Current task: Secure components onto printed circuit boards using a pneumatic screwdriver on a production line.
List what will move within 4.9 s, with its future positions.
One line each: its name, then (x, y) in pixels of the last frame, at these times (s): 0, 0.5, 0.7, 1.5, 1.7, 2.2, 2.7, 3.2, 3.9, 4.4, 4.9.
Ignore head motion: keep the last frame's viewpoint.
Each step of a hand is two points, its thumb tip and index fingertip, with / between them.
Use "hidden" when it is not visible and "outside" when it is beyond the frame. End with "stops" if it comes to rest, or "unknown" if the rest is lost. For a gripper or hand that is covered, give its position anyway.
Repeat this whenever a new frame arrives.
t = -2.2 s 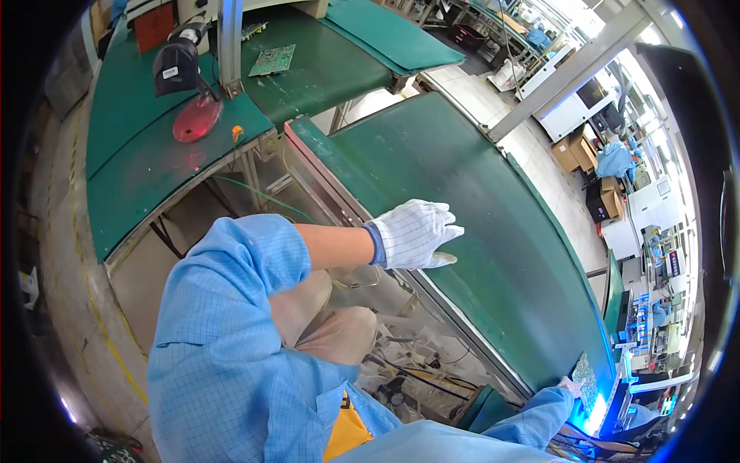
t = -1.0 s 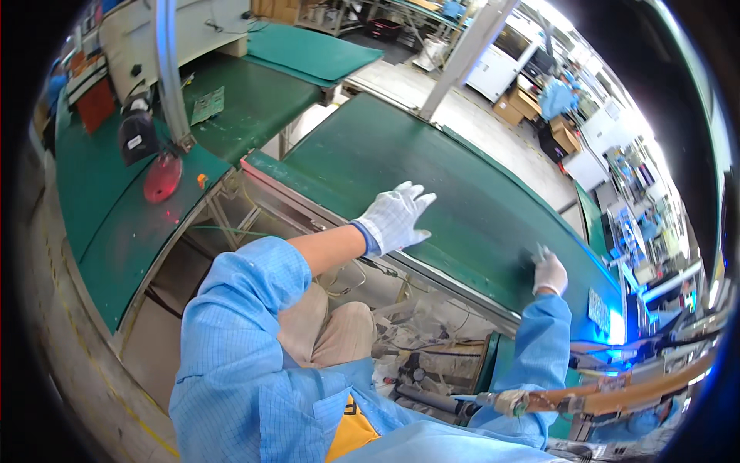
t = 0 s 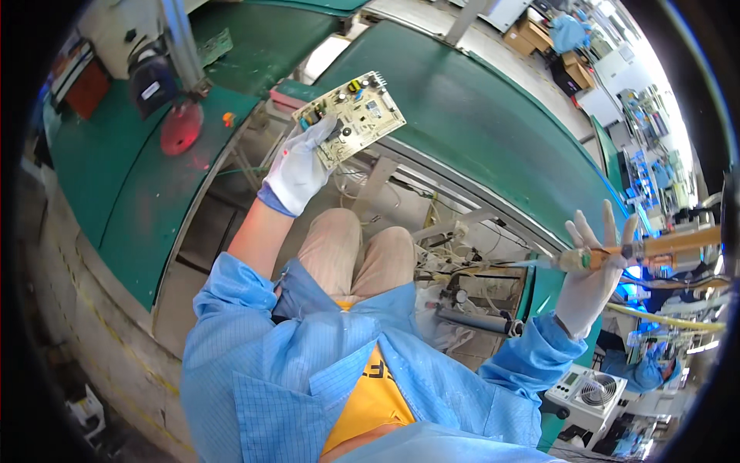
cream and green circuit board: (350, 118) (202, 169) (194, 175) (178, 163) (176, 153) (178, 157) (180, 150) (219, 155) (423, 224) (429, 209) (434, 214)
orange pneumatic tool with blue tip: (601, 257) (603, 256) (599, 245) (602, 251) (602, 251) (600, 251) (597, 254) (592, 238) (576, 208) (560, 164) (557, 172)
left hand: (328, 129)/(337, 112) (188, 181)/(190, 162) (181, 186)/(184, 168) (156, 172)/(161, 160) (151, 162)/(157, 149) (153, 168)/(157, 158) (152, 158)/(158, 147) (190, 156)/(203, 139) (413, 224)/(427, 207) (423, 212)/(433, 193) (430, 218)/(435, 201)
right hand: (631, 263)/(630, 214) (611, 235)/(613, 203) (606, 227)/(605, 194) (601, 231)/(595, 211) (603, 231)/(605, 202) (599, 231)/(604, 196) (602, 235)/(600, 199) (593, 216)/(602, 184) (576, 183)/(572, 140) (568, 140)/(552, 109) (566, 151)/(546, 115)

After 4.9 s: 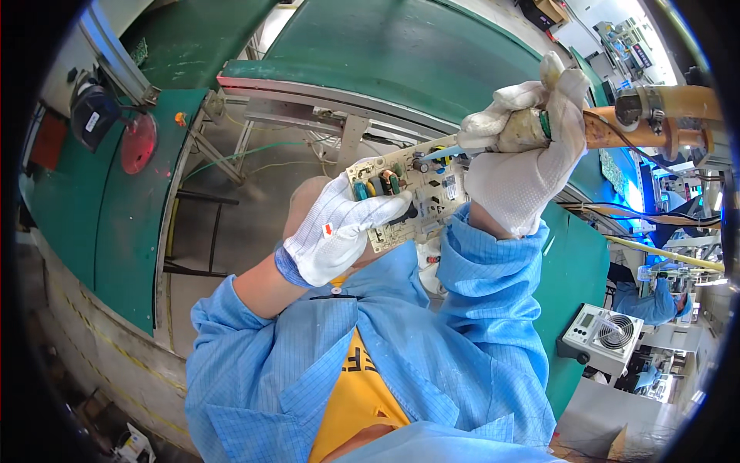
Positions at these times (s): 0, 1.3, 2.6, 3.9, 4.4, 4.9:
cream and green circuit board: (410, 192) (405, 200) (399, 188) (268, 92) (152, 74) (153, 63)
orange pneumatic tool with blue tip: (561, 130) (561, 132) (568, 138) (604, 180) (622, 254) (622, 254)
left hand: (405, 200)/(410, 174) (381, 249)/(386, 187) (353, 181)/(374, 164) (274, 90)/(293, 75) (186, 62)/(176, 40) (416, 91)/(413, 60)
right hand: (570, 100)/(535, 53) (578, 112)/(541, 73) (594, 124)/(565, 86) (646, 198)/(622, 148) (596, 155)/(585, 154) (610, 188)/(620, 179)

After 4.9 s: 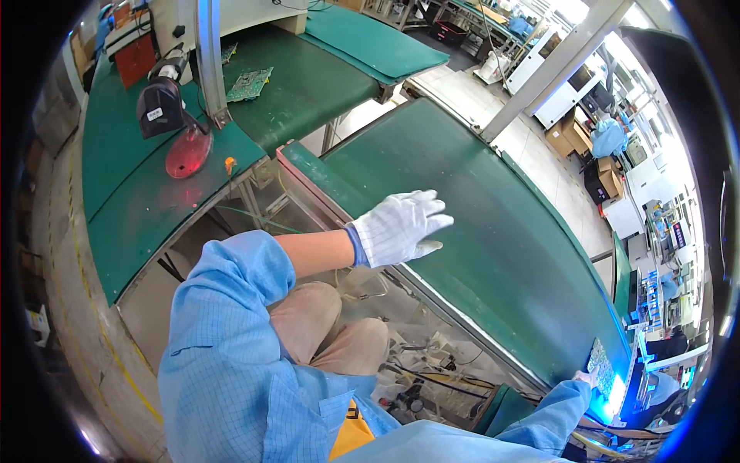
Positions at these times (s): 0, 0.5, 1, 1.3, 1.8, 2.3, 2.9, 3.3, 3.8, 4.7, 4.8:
cream and green circuit board: (598, 363) (603, 364) (600, 361) (608, 373) (606, 429) (540, 338) (406, 195) (292, 198) (223, 184) (208, 155) (206, 156)
orange pneumatic tool with blue tip: (546, 451) (546, 451) (546, 451) (546, 451) (546, 451) (546, 451) (546, 451) (530, 451) (545, 423) stops
left hand: (438, 246)/(450, 217) (438, 243)/(443, 214) (435, 240)/(440, 215) (434, 238)/(438, 214) (485, 313)/(504, 284) (483, 316)/(511, 283) (386, 226)/(401, 212) (223, 216)/(243, 188) (157, 205)/(170, 187) (143, 170)/(153, 160) (143, 172)/(154, 159)
right hand: (581, 370)/(593, 362) (571, 347)/(578, 344) (572, 358)/(580, 358) (570, 349)/(572, 353) (554, 334)/(571, 327) (515, 303)/(539, 283) (612, 439)/(619, 372) (528, 458)/(575, 389) (551, 415)/(581, 365) stops

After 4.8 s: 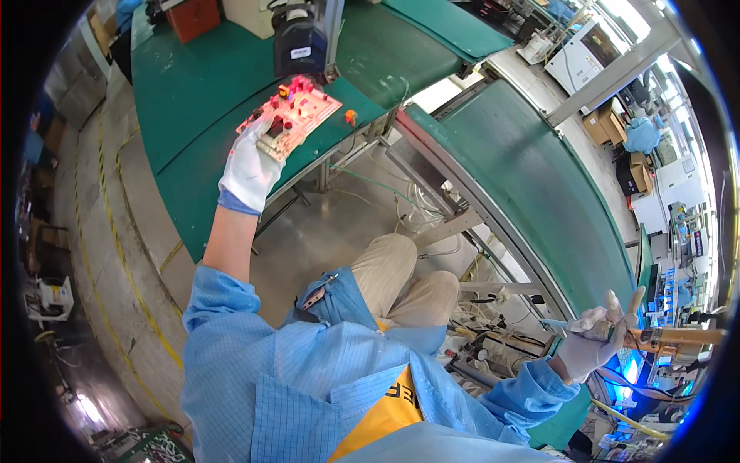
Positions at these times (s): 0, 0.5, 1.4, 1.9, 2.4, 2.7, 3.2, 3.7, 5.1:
cream and green circuit board: (290, 117) (431, 185) (513, 257) (519, 264) (520, 266) (518, 264) (526, 267) (522, 268) (511, 251)
orange pneumatic tool with blue tip: (619, 336) (620, 308) (622, 275) (617, 261) (615, 262) (618, 262) stops
left hand: (264, 118)/(275, 108) (414, 191)/(429, 179) (503, 266)/(516, 244) (509, 275)/(520, 252) (512, 278)/(520, 253) (510, 277)/(518, 250) (505, 280)/(520, 259) (505, 266)/(514, 258) (489, 231)/(497, 233)
right hand: (625, 322)/(637, 292) (632, 295)/(634, 259) (630, 257)/(625, 222) (626, 248)/(619, 212) (622, 253)/(619, 224) (626, 253)/(618, 229) (625, 256)/(619, 229) (632, 266)/(625, 237) (628, 264)/(618, 237)

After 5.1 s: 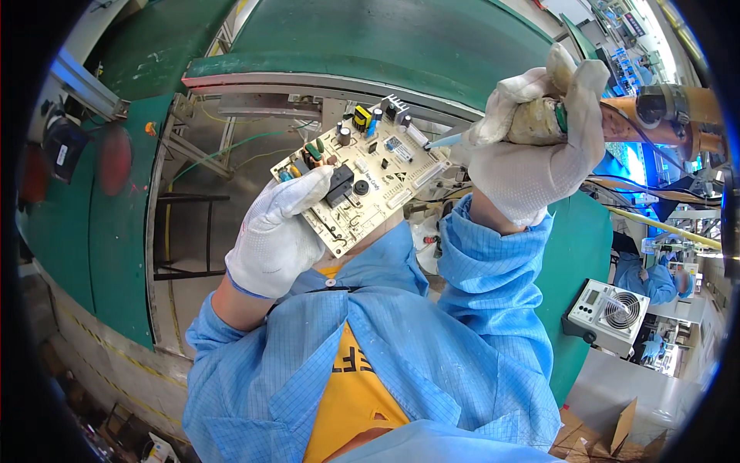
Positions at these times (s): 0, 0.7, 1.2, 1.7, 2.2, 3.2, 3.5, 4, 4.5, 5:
cream and green circuit board: (362, 175) (355, 150) (266, 90) (129, 57) (119, 69) stops
cream and green circuit board: (618, 150) (618, 150) (618, 150) (618, 150) (602, 110) (569, 52) outside outside (217, 86) (131, 218)
orange pneumatic tool with blue tip: (577, 120) (529, 56) (610, 136) (627, 202) (627, 202) (627, 202) (627, 202) (627, 202) (613, 182) (618, 200)
left hand: (310, 174)/(337, 158) (312, 149)/(335, 139) (255, 98)/(268, 77) (145, 55)/(135, 42) (368, 41)/(379, 13) (382, 49)/(386, 15) (448, 74)/(452, 28) outside (208, 95)/(221, 72) (120, 246)/(121, 222)
right hand: (595, 99)/(544, 53) (587, 64)/(525, 28) (651, 163)/(614, 98) (588, 130)/(578, 122) (581, 125)/(593, 130) (529, 63)/(539, 64) (472, 43)/(482, 30) (654, 172)/(621, 124) (615, 146)/(600, 104) (631, 161)/(615, 110)

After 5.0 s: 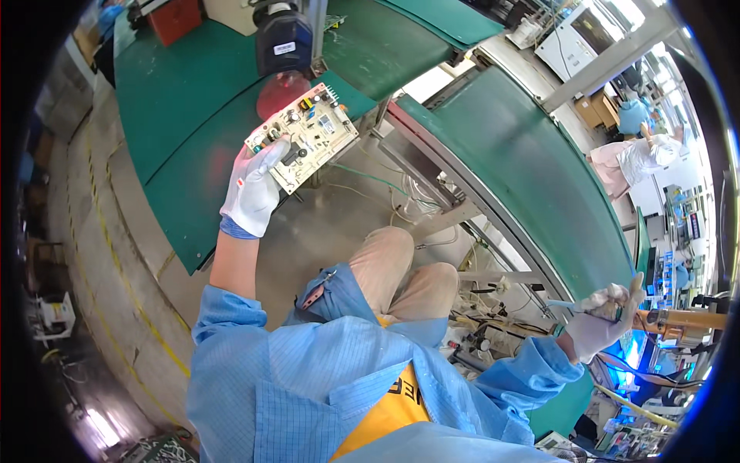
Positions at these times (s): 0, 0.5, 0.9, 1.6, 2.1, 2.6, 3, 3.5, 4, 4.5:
cream and green circuit board: (303, 137) (284, 140) (280, 114) (438, 186) (518, 269) (526, 253) (527, 260) stops
orange pneumatic tool with blue tip: (624, 315) (626, 314) (625, 317) (628, 293) (630, 286) (625, 256) stops
left hand: (271, 145)/(281, 129) (254, 144)/(263, 131) (244, 114)/(253, 106) (421, 193)/(434, 177) (499, 259)/(506, 268) (516, 262)/(522, 243) (513, 277)/(519, 253) (512, 277)/(517, 253) (483, 290)/(508, 275) (486, 293)/(502, 263)
right hand: (637, 296)/(639, 272) (637, 296)/(638, 272) (635, 300)/(638, 277) (640, 279)/(642, 243) (642, 265)/(639, 232) (636, 243)/(630, 203) (627, 244)/(625, 212) (636, 247)/(623, 220) (629, 249)/(628, 225) (631, 254)/(624, 230)

